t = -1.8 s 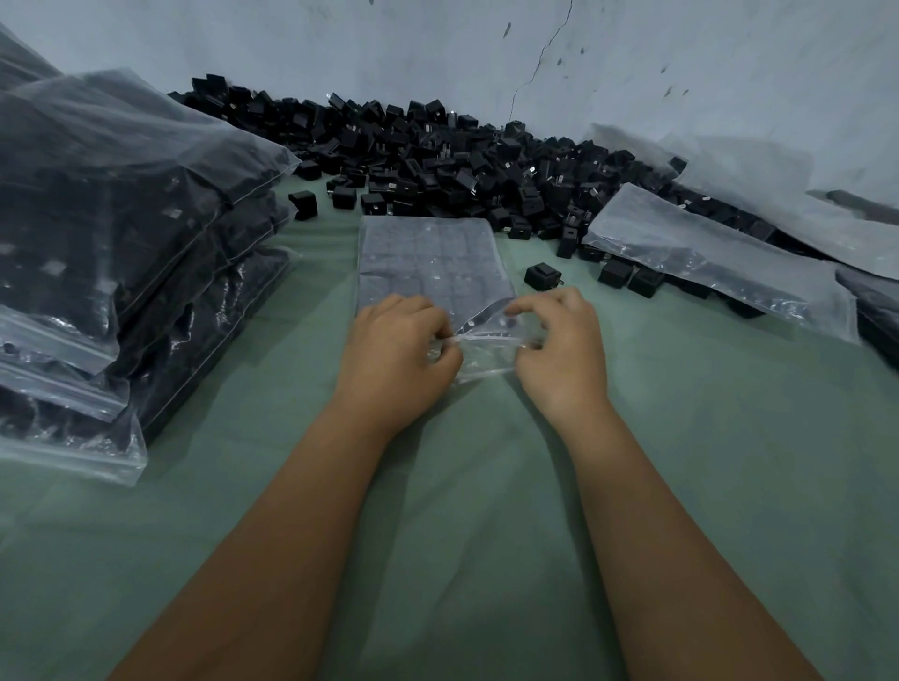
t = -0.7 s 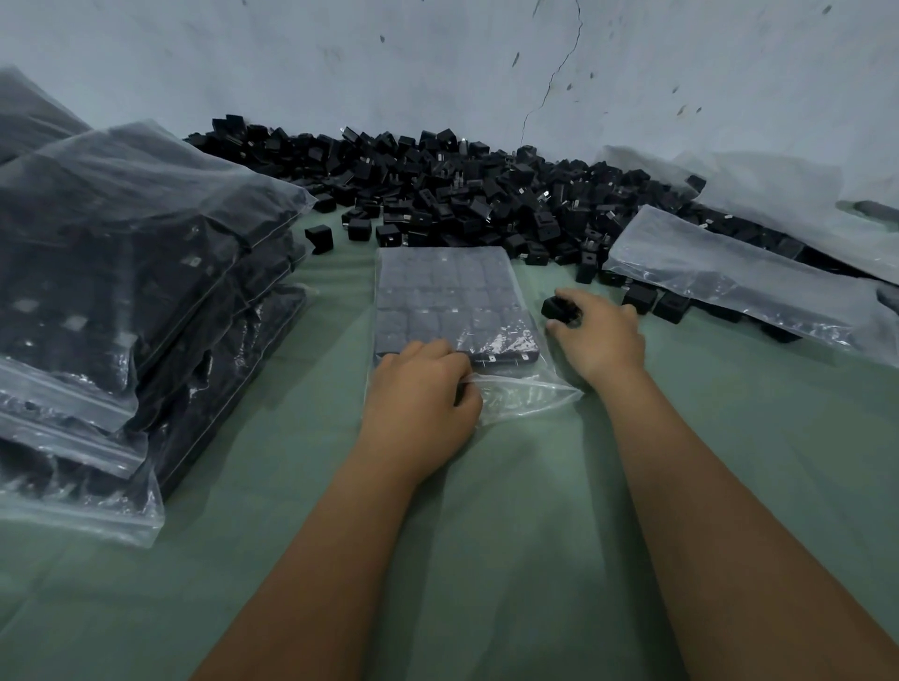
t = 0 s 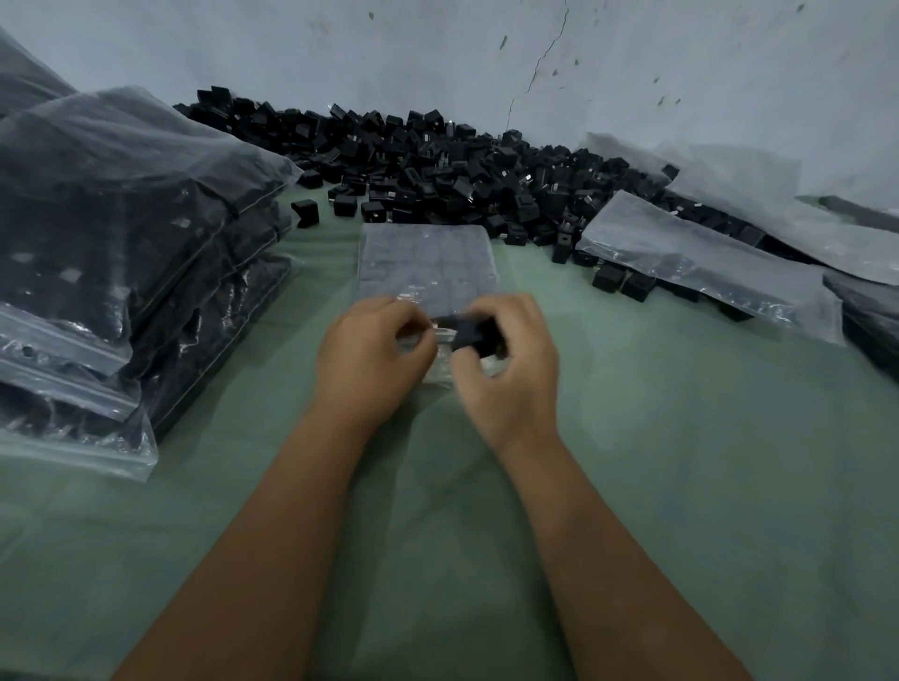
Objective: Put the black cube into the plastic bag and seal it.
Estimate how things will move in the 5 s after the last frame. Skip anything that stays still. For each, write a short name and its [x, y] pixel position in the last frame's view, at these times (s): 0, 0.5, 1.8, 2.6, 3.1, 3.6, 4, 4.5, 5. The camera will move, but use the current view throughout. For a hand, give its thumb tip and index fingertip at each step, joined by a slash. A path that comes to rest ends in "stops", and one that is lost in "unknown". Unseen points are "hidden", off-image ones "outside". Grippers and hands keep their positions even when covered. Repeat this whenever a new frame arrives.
empty clear zip bag: [709, 264] [709, 264] [709, 264] [709, 264] [709, 257] [675, 275] stops
black cube plug: [475, 334] [440, 364] hidden hidden hidden hidden hidden hidden hidden
black cube plug: [608, 278] [608, 278] [608, 278] [608, 278] [608, 278] [549, 311] [553, 319] [438, 353] [417, 359]
black cube plug: [638, 286] [638, 286] [638, 286] [638, 286] [638, 286] [565, 295] [567, 302] [570, 314] [570, 314]
left hand: [426, 330]/[426, 328] [428, 315]/[427, 330] [331, 314]/[338, 312] [386, 321]/[404, 308] [382, 309]/[400, 313] [375, 305]/[398, 301] [412, 337]/[407, 299] [407, 339]/[410, 305] [360, 290]/[384, 294]
right hand: [462, 346]/[462, 317] [412, 367]/[430, 353] [377, 391]/[373, 367] [644, 322]/[658, 312] [653, 264]/[656, 270] [575, 303]/[566, 262] [546, 328]/[559, 301] [427, 355]/[435, 350] [413, 372]/[428, 362]

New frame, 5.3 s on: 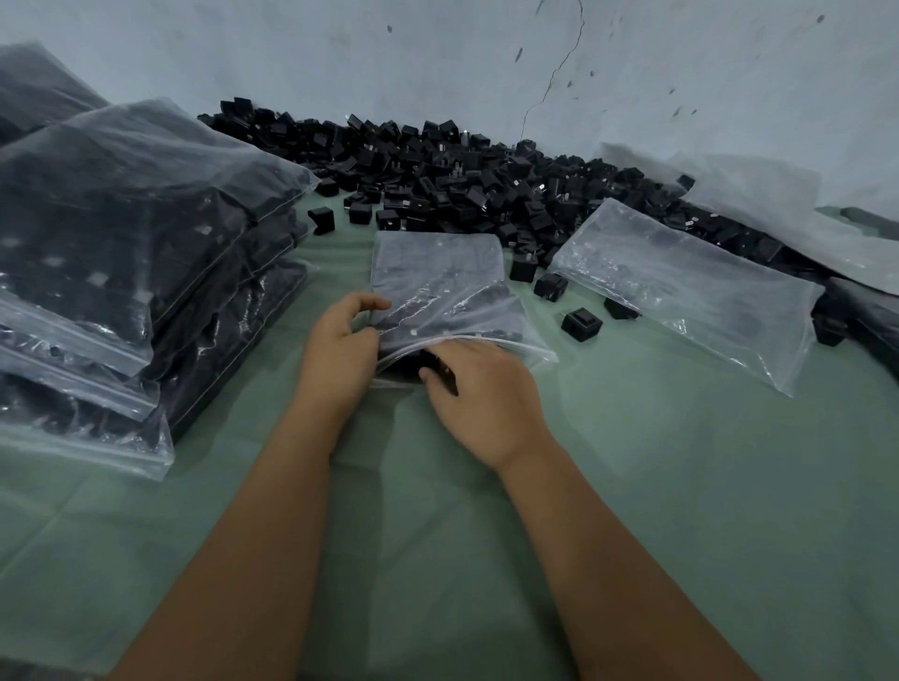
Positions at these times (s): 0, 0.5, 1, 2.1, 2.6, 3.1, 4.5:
black cube plug: [582, 324] [582, 324] [582, 324] [582, 334] [459, 355] [459, 376] [448, 357]
left hand: [366, 342]/[390, 306] [364, 343]/[393, 314] [407, 340]/[423, 324] [443, 360]/[456, 331] [437, 333]/[454, 330] [428, 324]/[443, 337] [420, 316]/[441, 302]
right hand: [427, 368]/[422, 352] [420, 378]/[407, 354] [453, 351]/[452, 368] [580, 349]/[582, 321] [461, 363]/[475, 346] [476, 346]/[500, 380] [450, 368]/[461, 340]

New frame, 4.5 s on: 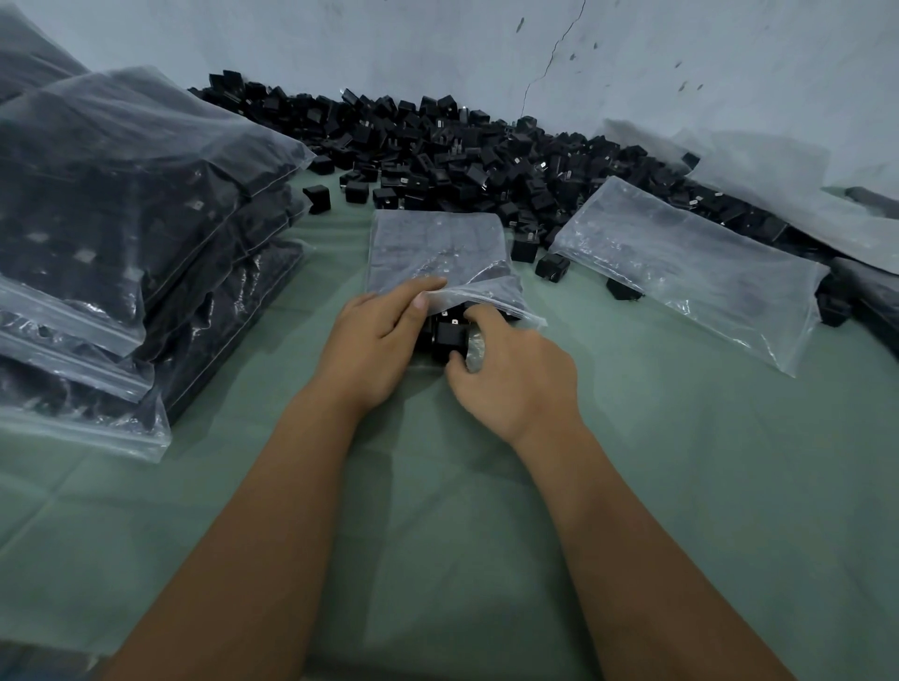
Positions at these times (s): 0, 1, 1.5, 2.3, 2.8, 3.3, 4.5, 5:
black cube plug: [552, 267] [552, 267] [548, 263] [593, 286] [483, 332] [483, 333] hidden hidden
left hand: [420, 295]/[441, 281] [448, 343]/[451, 328] [450, 342]/[450, 328] [453, 310]/[452, 323] [441, 297]/[430, 329] [445, 303]/[445, 319] [475, 335]/[479, 337] [470, 336]/[478, 333]
right hand: [451, 348]/[463, 320] [571, 312]/[550, 267] [534, 296]/[531, 260] [569, 295]/[601, 280] [481, 348]/[485, 327] [483, 345]/[488, 319] [615, 304]/[602, 297] [597, 297]/[595, 282]

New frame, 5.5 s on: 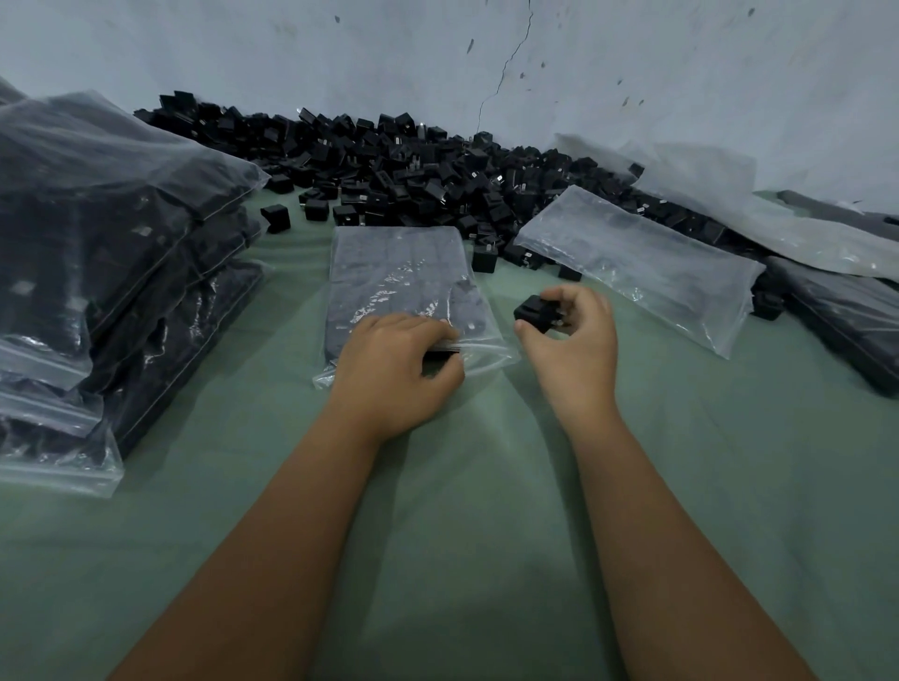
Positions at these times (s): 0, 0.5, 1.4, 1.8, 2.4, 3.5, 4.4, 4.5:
empty clear zip bag: [643, 264] [643, 264] [643, 264] [643, 264] [643, 264] [712, 265] outside [782, 336]
black cube plug: [537, 313] [496, 346] [480, 353] [476, 355] hidden hidden hidden hidden
left hand: [454, 355]/[454, 338] [435, 320]/[439, 316] [439, 358]/[449, 334] [437, 358]/[449, 335] [436, 358]/[451, 336] [428, 359]/[450, 337] stops
right hand: [516, 321]/[539, 295] [490, 339]/[481, 329] [473, 363]/[501, 339] [491, 359]/[502, 343] [500, 339]/[491, 329] [727, 296]/[758, 283] [788, 363]/[831, 339] [739, 335]/[767, 305]

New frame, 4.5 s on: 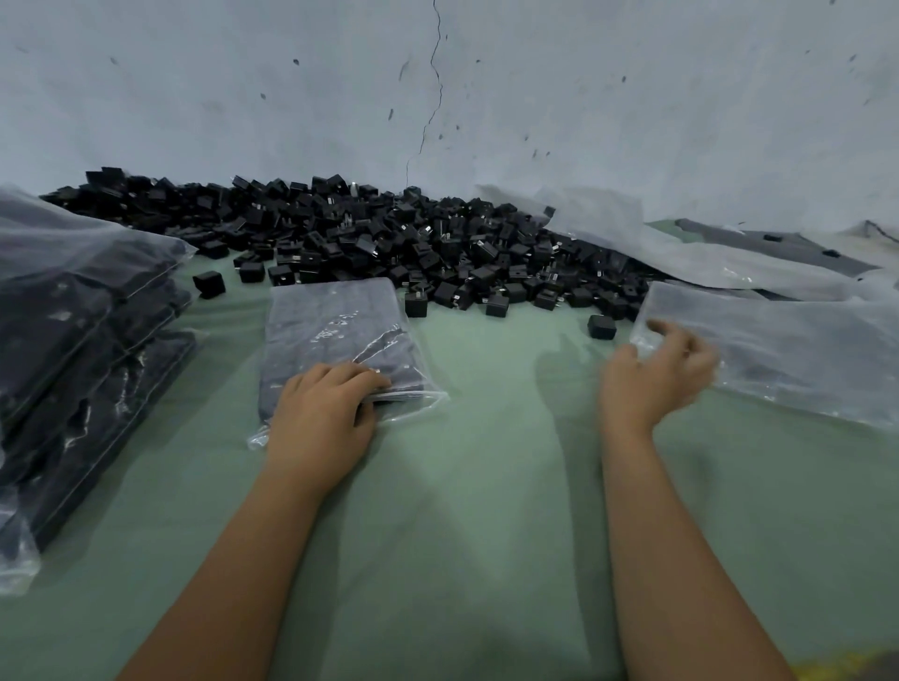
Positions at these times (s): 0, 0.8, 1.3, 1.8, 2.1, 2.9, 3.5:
black cube plug: [601, 327] [501, 327] [433, 359] [354, 388] [348, 395] [336, 395] hidden
left hand: [361, 405]/[383, 385] [359, 407]/[383, 382] [355, 404]/[366, 384] [331, 371]/[332, 370] [328, 368]/[330, 366] [317, 375]/[316, 370] [332, 372]/[331, 364]
right hand: [632, 354]/[651, 327] [491, 334]/[501, 313] [411, 365]/[438, 338] [348, 409]/[358, 388] [347, 402]/[336, 365] [343, 417]/[336, 388] [340, 390]/[333, 369]

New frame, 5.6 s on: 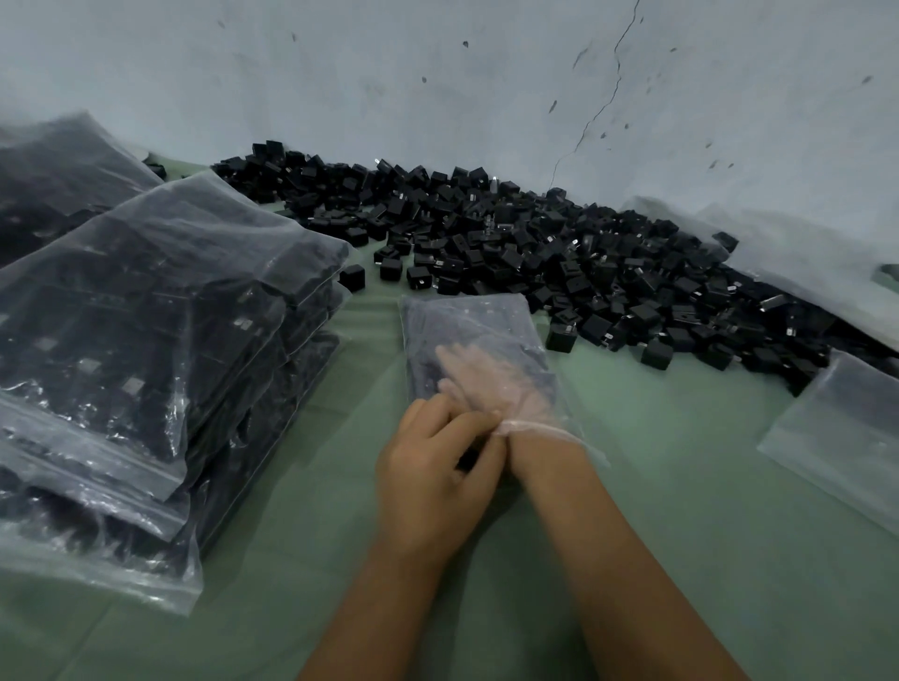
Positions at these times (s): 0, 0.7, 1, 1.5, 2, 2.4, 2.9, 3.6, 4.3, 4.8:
clear zip bag filled with black cubes: [480, 376] [481, 392] [486, 410] [491, 388] [489, 397] [491, 398] [488, 391] [503, 386] [493, 377] [497, 384]
black cube plug: hidden hidden hidden hidden hidden hidden hidden [637, 423] [504, 430] [502, 446]
left hand: [495, 420]/[491, 421] [451, 330]/[412, 289] [447, 341]/[418, 285] [445, 343]/[447, 294] [444, 340]/[461, 316] [444, 340]/[459, 317] [454, 335]/[466, 311] [532, 466]/[520, 425] [473, 404]/[488, 402] [479, 418]/[489, 400]
right hand: [536, 355]/[588, 325] [508, 346]/[491, 326] [417, 282]/[399, 269] [487, 273]/[482, 270] [578, 292]/[602, 311] [515, 288]/[509, 284] [589, 341]/[576, 329] [612, 428]/[630, 398] [504, 448]/[509, 450] [514, 472]/[504, 455]

